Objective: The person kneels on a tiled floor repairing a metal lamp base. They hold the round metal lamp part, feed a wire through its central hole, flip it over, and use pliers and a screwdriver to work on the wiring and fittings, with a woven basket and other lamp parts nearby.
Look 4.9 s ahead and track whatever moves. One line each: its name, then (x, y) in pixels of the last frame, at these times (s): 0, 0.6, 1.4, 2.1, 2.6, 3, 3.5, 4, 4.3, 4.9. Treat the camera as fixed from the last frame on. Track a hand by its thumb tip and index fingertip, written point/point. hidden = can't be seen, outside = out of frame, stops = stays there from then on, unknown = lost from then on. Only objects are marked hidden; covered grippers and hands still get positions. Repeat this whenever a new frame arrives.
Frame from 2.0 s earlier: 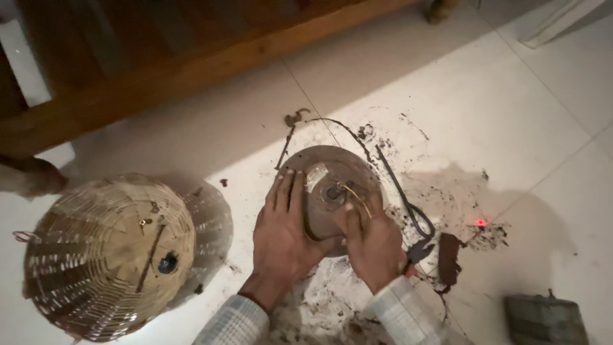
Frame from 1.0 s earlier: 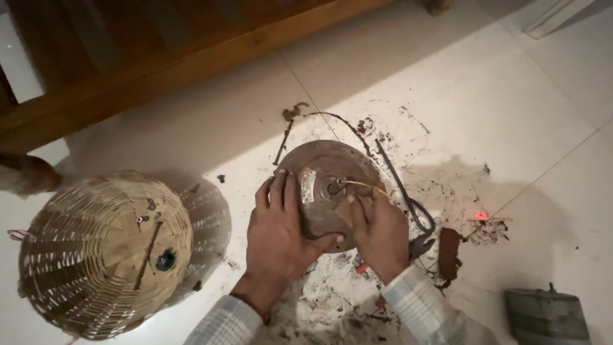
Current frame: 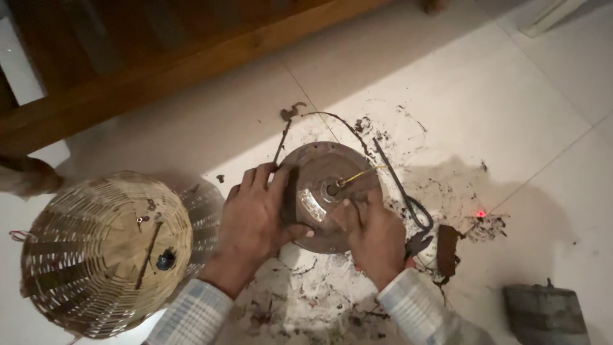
round metal housing with shaft and yellow wire: (328, 196) (329, 195) (332, 193) (337, 188) (333, 182) (334, 181) (333, 180) (339, 181) (335, 180) (335, 178)
small brown sandpaper piece: (340, 214) (352, 203) (335, 218) (330, 214) (353, 193) (344, 202) (362, 180) (363, 186) (355, 193) (368, 174)
left hand: (307, 238)/(287, 159) (328, 240)/(282, 192) (329, 240)/(285, 179) (315, 229)/(297, 158) (313, 227)/(294, 180) (325, 226)/(295, 159) (314, 216)/(296, 189) (316, 219)/(292, 154) (335, 222)/(296, 179) (321, 215)/(294, 162)
right hand: (352, 199)/(363, 192) (361, 192)/(369, 193) (351, 202)/(360, 198) (345, 200)/(357, 192) (363, 183)/(372, 175) (356, 188)/(367, 182) (372, 170)/(384, 169) (370, 174)/(380, 177) (364, 178)/(376, 174) (366, 175)/(374, 163)

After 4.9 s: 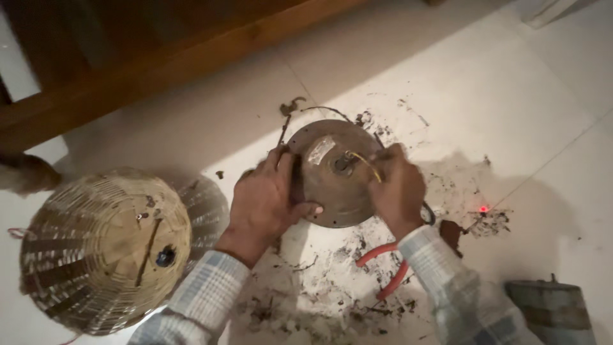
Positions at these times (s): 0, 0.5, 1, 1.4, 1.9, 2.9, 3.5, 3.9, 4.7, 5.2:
small brown sandpaper piece: (369, 170) (357, 179) (350, 186) (358, 177) (360, 188) (358, 184) (361, 181) (352, 192) (359, 181) (357, 178)
left hand: (321, 211)/(295, 157) (325, 216)/(302, 205) (327, 220)/(322, 200) (328, 220)/(302, 147) (317, 217)/(296, 157) (330, 222)/(299, 171) (322, 217)/(291, 145) (325, 218)/(297, 212) (318, 218)/(299, 185) (330, 218)/(300, 152)
right hand: (367, 170)/(375, 158) (368, 169)/(376, 166) (361, 171)/(373, 163) (369, 167)/(379, 165) (370, 171)/(381, 168) (368, 169)/(379, 169) (367, 173)/(380, 172) (358, 175)/(368, 173) (367, 176)/(375, 173) (367, 164)/(375, 168)

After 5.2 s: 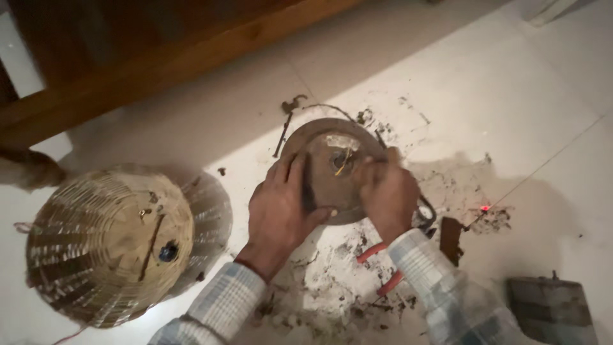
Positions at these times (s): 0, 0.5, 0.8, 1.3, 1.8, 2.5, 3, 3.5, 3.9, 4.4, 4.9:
small brown sandpaper piece: (358, 175) (353, 187) (338, 213) (353, 217) (380, 203) (374, 204) (368, 210) (365, 215) (345, 230) (390, 182) (365, 211)
left hand: (332, 215)/(301, 150) (333, 214)/(301, 152) (328, 211)/(303, 151) (323, 212)/(304, 153) (323, 211)/(303, 155) (329, 212)/(305, 154) (318, 213)/(301, 154) (296, 188)/(314, 140) (337, 206)/(303, 148) (325, 216)/(314, 139) (337, 220)/(293, 140)
right hand: (368, 161)/(376, 165) (362, 182)/(371, 171) (345, 205)/(357, 206) (356, 212)/(363, 209) (387, 197)/(393, 196) (388, 196)/(393, 193) (382, 202)/(386, 196) (379, 201)/(384, 195) (354, 220)/(365, 213) (394, 166)/(401, 165) (370, 199)/(381, 189)

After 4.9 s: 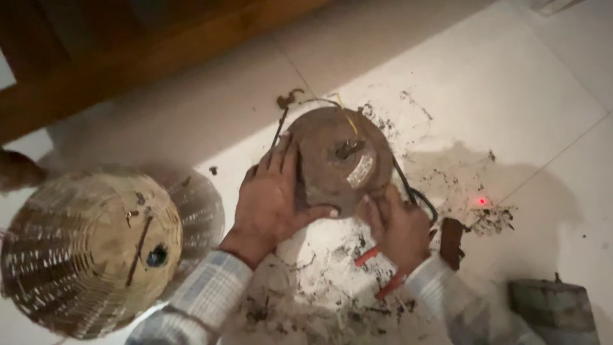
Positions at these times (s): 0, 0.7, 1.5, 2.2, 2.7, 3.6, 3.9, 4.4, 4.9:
round metal housing with shaft and yellow wire: (338, 162) (340, 164) (334, 167) (329, 176) stops
small brown sandpaper piece: (364, 209) (380, 196) (372, 204) (357, 224) (358, 225) (369, 213) (356, 224) (365, 218) (388, 201)
left hand: (334, 219)/(289, 136) (322, 221)/(293, 134) (284, 186)/(304, 137) (282, 158)/(307, 132) (280, 165)/(304, 138) (279, 165)/(302, 139) (280, 166)/(302, 141) (282, 169)/(303, 143) (284, 170)/(300, 144)
right hand: (369, 196)/(380, 186) (386, 177)/(396, 176) (373, 201)/(382, 190) (365, 204)/(374, 197) (363, 209)/(368, 205) (380, 198)/(389, 194) (367, 207)/(375, 202) (371, 216)/(383, 200) (386, 197)/(388, 197)

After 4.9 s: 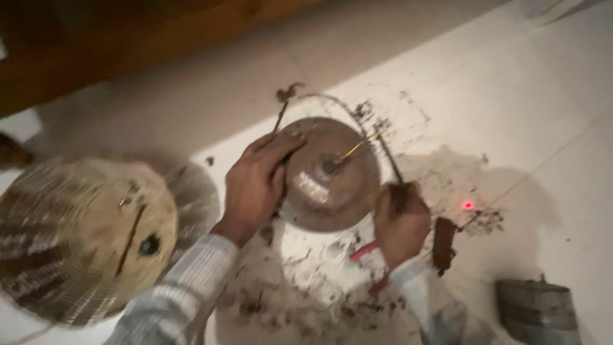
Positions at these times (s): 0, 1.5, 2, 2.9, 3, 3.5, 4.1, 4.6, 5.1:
round metal housing with shaft and yellow wire: (327, 173) (320, 176) (315, 183) (313, 181) (311, 184) (335, 163) (330, 178) (334, 187) (347, 171)
small brown sandpaper piece: (382, 199) (372, 184) (348, 221) hidden hidden hidden hidden hidden hidden
left hand: (280, 164)/(299, 138) (284, 140)/(302, 123) (283, 145)/(304, 134) (262, 153)/(265, 163) (265, 150)/(266, 151) (285, 154)/(278, 126) (275, 180)/(271, 149) (319, 226)/(298, 162) (324, 205)/(310, 142)
right hand: (381, 195)/(383, 196) (378, 181)/(387, 175) (354, 202)/(362, 195) (355, 174)/(349, 169) (342, 201)/(347, 173) (360, 201)/(386, 154) (353, 211)/(380, 167) (354, 226)/(372, 154) (362, 207)/(374, 149)

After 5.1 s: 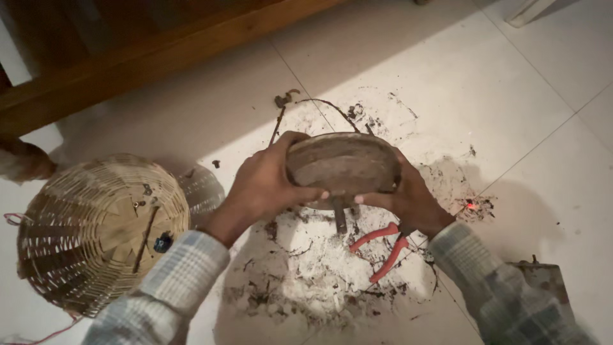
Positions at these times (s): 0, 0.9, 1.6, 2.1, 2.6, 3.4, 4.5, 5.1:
round metal housing with shaft and yellow wire: (343, 170) (380, 179) (348, 184) (325, 180) (333, 186) (332, 184) (323, 185) (319, 191)
left hand: (324, 200)/(307, 144) (358, 208)/(360, 150) (323, 219)/(321, 152) (316, 214)/(307, 143) (314, 221)/(323, 151) (313, 223)/(318, 153) (306, 222)/(303, 149) (294, 234)/(295, 157)
right hand: (360, 203)/(368, 149) (384, 154)/(396, 125) (357, 193)/(365, 155) (323, 191)/(328, 141) (335, 221)/(343, 160) (341, 216)/(347, 153) (333, 222)/(342, 162) (351, 221)/(339, 176)

